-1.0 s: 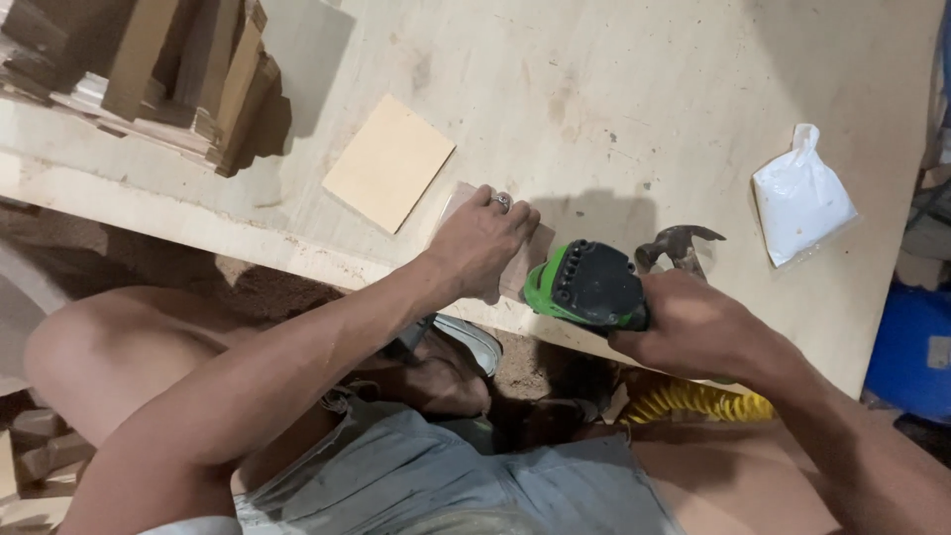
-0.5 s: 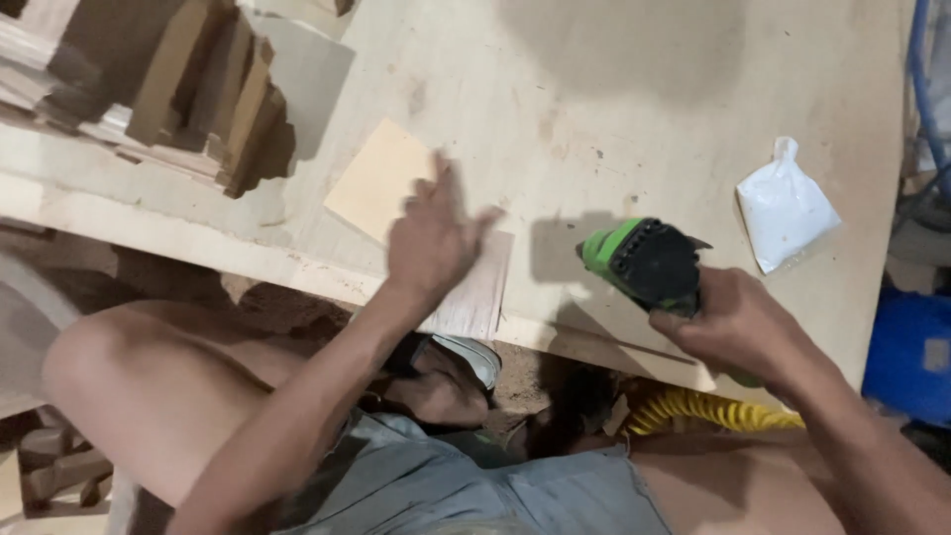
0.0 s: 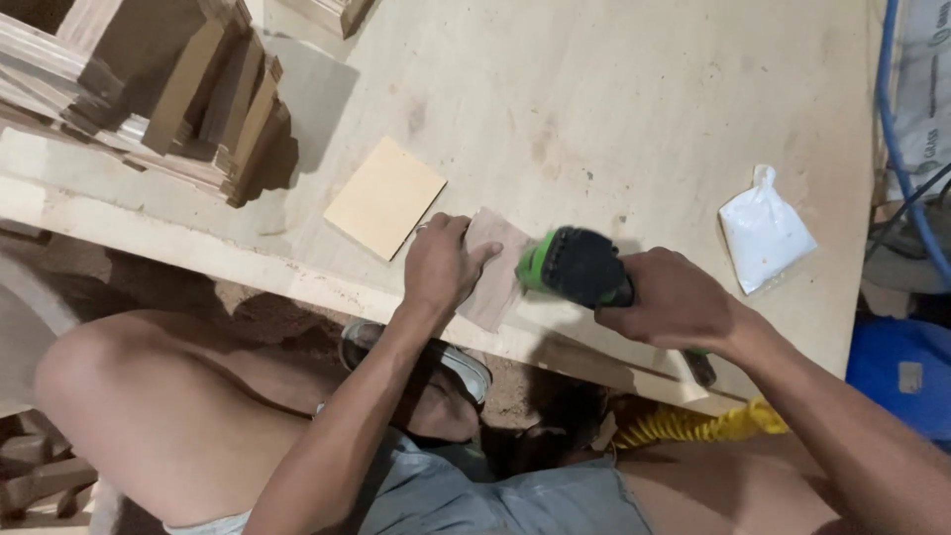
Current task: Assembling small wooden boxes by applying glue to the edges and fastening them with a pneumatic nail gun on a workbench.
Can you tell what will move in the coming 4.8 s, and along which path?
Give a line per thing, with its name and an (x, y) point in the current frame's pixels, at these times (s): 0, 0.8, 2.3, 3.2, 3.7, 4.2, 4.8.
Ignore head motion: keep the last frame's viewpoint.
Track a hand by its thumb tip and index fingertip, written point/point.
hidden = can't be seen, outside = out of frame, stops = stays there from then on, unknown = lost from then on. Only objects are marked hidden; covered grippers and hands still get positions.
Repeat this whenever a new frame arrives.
green pneumatic nail gun: (582, 270) (562, 244) (704, 248) (634, 226) (610, 241) (620, 237) (818, 308)
small wooden box with base: (487, 267) (495, 263) (537, 245) (533, 243) (530, 240) (532, 242) (415, 51)
left hand: (497, 249)/(469, 228) (502, 239)/(476, 221) (520, 307)/(487, 233) (530, 306)/(485, 234) (528, 305)/(483, 235) (528, 306)/(484, 233) (343, 85)/(416, 92)
right hand: (595, 316)/(613, 312) (605, 309)/(619, 303) (653, 298)/(672, 321) (631, 290)/(657, 301) (620, 305)/(639, 301) (628, 303)/(648, 281) (720, 297)/(732, 300)

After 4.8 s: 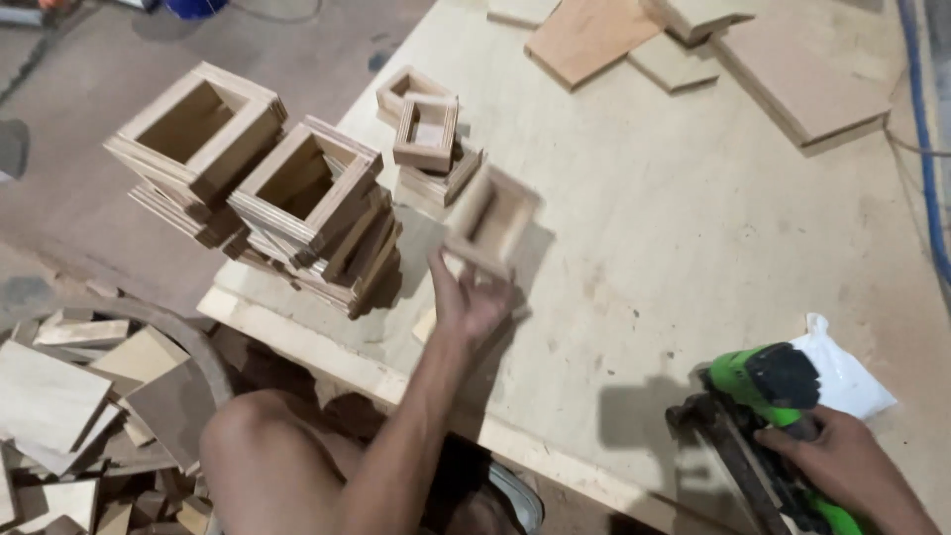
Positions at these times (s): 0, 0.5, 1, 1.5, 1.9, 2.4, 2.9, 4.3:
green pneumatic nail gun: (765, 416) (743, 423) (904, 421) (860, 506) (872, 500) stops
small wooden box with base: (490, 223) (444, 192) (451, 184) stops
thin pale plywood panel: (426, 325) (426, 325) (426, 325) (472, 311) (510, 327) stops
white plastic glue bag: (842, 374) (842, 374) (842, 374) (842, 374) (842, 374) (779, 351) (723, 330) (725, 335)
open wooden box frame: (305, 184) (305, 184) (305, 184) (305, 184) (305, 184) (329, 168) (485, 287) (592, 412)
left hand: (441, 243)/(489, 247) (429, 211)/(461, 233) (488, 268)/(473, 249) (496, 368)/(444, 306) (507, 373)/(469, 317) (358, 251)/(323, 189) (480, 352)/(483, 316) (598, 470)/(581, 398)
right hand: (757, 432)/(774, 438) (722, 443)/(738, 446) (858, 481)/(879, 471) outside/(881, 509) (815, 376)/(890, 351) unknown

